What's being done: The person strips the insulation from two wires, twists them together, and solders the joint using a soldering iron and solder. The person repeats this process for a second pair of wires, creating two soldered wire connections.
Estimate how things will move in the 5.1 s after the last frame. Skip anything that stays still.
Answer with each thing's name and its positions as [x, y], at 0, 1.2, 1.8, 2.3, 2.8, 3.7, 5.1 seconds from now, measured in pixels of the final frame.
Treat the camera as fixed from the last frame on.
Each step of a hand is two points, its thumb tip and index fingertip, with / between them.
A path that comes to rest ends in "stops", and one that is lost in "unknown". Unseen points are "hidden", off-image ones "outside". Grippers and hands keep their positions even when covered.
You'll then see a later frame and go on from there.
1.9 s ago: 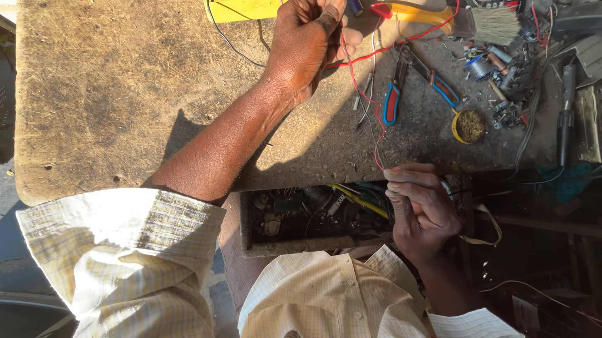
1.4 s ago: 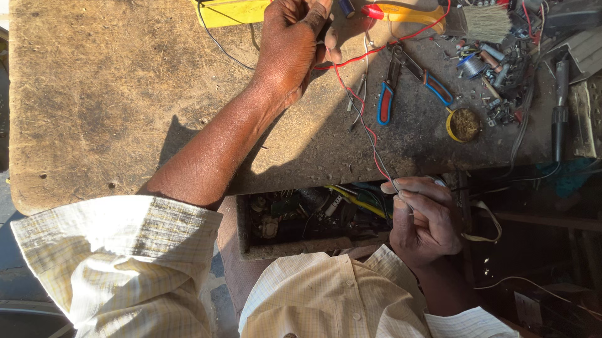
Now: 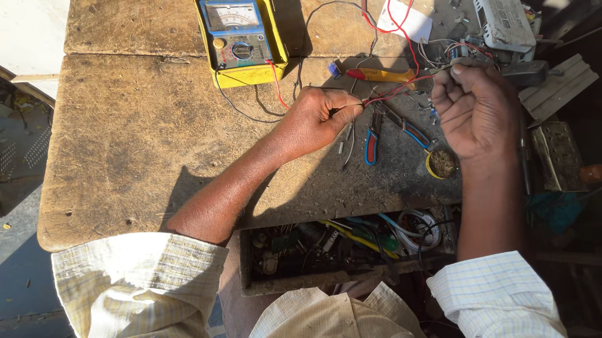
thin red and black wire pair: [390, 93] [363, 106] [363, 107] [362, 106] [343, 85] [320, 118] [330, 134]
wire cutters with blue and red handles: [388, 130] [388, 130] [388, 130] [388, 130] [388, 130] [324, 188] [379, 121]
left hand: [357, 112]/[361, 109] [340, 127]/[319, 133] [352, 127]/[367, 96] [355, 115]/[359, 107] [341, 90]/[346, 81] [335, 92]/[342, 91] [353, 101]/[366, 96]
right hand: [460, 65]/[463, 59] [397, 89]/[392, 84] [364, 111]/[362, 108] [377, 103]/[375, 102] [364, 138]/[387, 128] [337, 200]/[340, 186] [370, 123]/[384, 109]

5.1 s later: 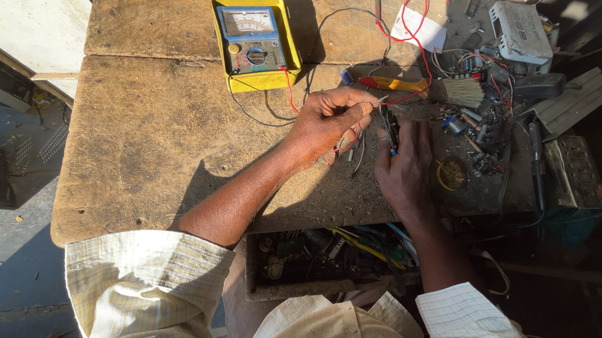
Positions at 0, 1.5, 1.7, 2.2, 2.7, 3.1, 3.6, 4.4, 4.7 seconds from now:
wire cutters with blue and red handles: [390, 130] [389, 133] [396, 128] [387, 130] [387, 132] [392, 131] [408, 125] [388, 126] [386, 126]
right hand: [381, 131]/[395, 118] [379, 134]/[389, 133] [384, 131]/[395, 119] [380, 132]/[391, 119] [379, 133]/[388, 121] [385, 130]/[394, 127] [403, 125]/[414, 108] [389, 134]/[398, 116] [386, 133]/[394, 118]

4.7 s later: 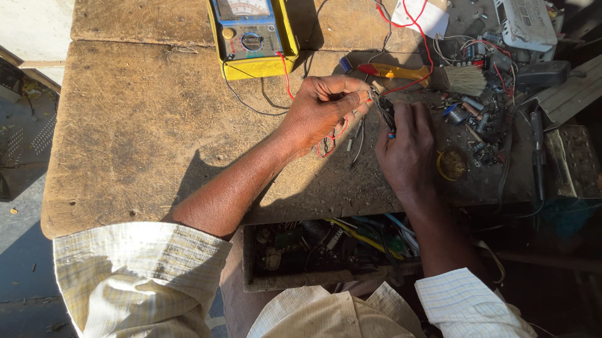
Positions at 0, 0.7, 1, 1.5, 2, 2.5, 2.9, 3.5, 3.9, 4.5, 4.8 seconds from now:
thin red and black wire pair: [333, 135] [331, 138] [331, 142] [349, 146] [321, 145] [326, 145] [334, 134] [341, 134] [342, 134] [338, 134] [332, 143]
wire cutters with blue and red handles: [387, 115] [386, 106] [395, 107] [407, 111] [459, 106] [431, 105] [398, 106] [390, 108] [389, 109] [386, 107] [384, 107]
left hand: [361, 98]/[370, 91] [355, 85]/[360, 97] [355, 86]/[376, 92] [368, 95]/[376, 98] [354, 90]/[365, 81] [359, 90]/[366, 88] [361, 80]/[370, 82] [364, 85]/[374, 85] stops
right hand: [386, 122]/[395, 106] [385, 109]/[394, 107] [388, 103]/[400, 108] [412, 107]/[421, 98] [452, 102]/[443, 99] [419, 100]/[418, 89] [390, 106]/[404, 87] [388, 116]/[398, 90] [390, 118]/[397, 96] [388, 117]/[395, 108] [388, 122]/[394, 104]

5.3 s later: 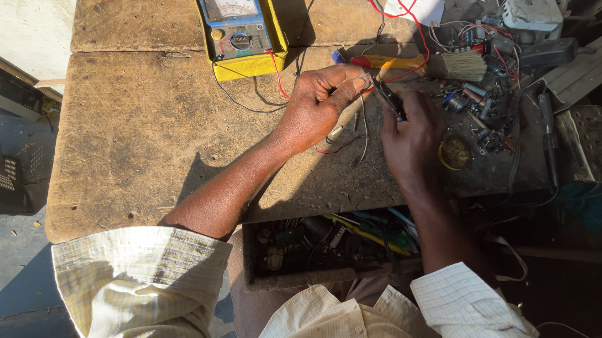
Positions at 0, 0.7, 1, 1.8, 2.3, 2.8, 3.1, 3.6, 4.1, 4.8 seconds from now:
thin red and black wire pair: [327, 143] [334, 153] [336, 156] [322, 141] [306, 128] [293, 134] [294, 138] [301, 143] [317, 144] [316, 145]
wire cutters with blue and red handles: [391, 100] [413, 101] [430, 101] [470, 87] [419, 94] [413, 108] stops
small round yellow flux tin: [455, 153] [455, 153] [455, 153] hidden hidden hidden [454, 155] [437, 137] [377, 121] [374, 121]
left hand: [361, 84]/[370, 79] [379, 87]/[383, 77] [376, 94]/[382, 88] [356, 88]/[364, 85] [348, 77]/[353, 76] [343, 95]/[346, 92] [349, 106]/[352, 102] [353, 114]/[355, 114] stops
right hand: [386, 103]/[395, 100] [407, 97]/[409, 88] [435, 79]/[430, 68] [457, 100]/[465, 92] [403, 106]/[430, 83] [436, 91]/[456, 69] [451, 161]/[486, 143] [422, 155]/[460, 131] [368, 142]/[395, 105] [367, 142]/[392, 107]

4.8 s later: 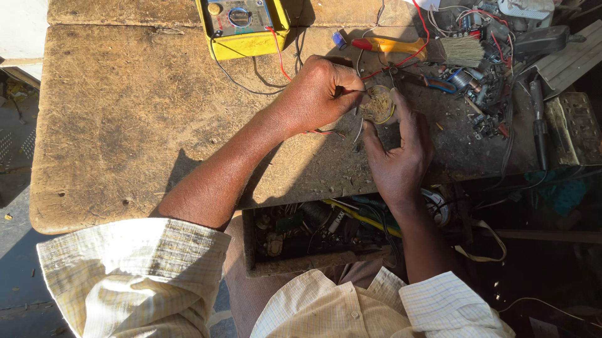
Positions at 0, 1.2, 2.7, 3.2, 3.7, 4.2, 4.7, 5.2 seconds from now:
small round yellow flux tin: [378, 104] [390, 102] [404, 135] stops
soldering iron with black handle: [540, 124] [540, 124] [568, 140] [461, 151] [442, 147] [439, 146] [471, 146] [458, 150]
left hand: [357, 97]/[354, 98] [346, 101]/[349, 102] [362, 100]/[356, 100] [359, 100]/[358, 105] [359, 102]/[357, 106] [359, 101]/[358, 105] [360, 105]/[363, 106] [373, 113]/[371, 108]
right hand: [368, 126]/[396, 90] [373, 121]/[408, 90] [575, 163]/[585, 155] [488, 159]/[497, 153] [461, 156]/[472, 145] [453, 159]/[464, 147] [499, 154]/[498, 152] [489, 159]/[483, 151]

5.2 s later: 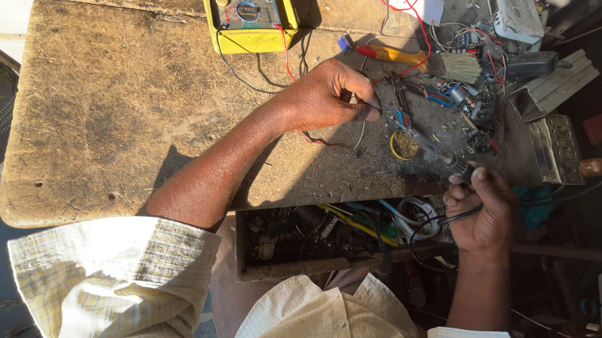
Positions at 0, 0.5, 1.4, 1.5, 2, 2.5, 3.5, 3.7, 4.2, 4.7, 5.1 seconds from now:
right hand: [481, 172]/[475, 165] [478, 169]/[470, 168] [472, 170]/[466, 170] [473, 172]/[464, 169] [468, 171]/[463, 169] [469, 171]/[461, 167] [472, 171]/[462, 171] [471, 173]/[464, 172] [471, 171]/[466, 173] [485, 175]/[480, 182] [474, 176]/[466, 174]

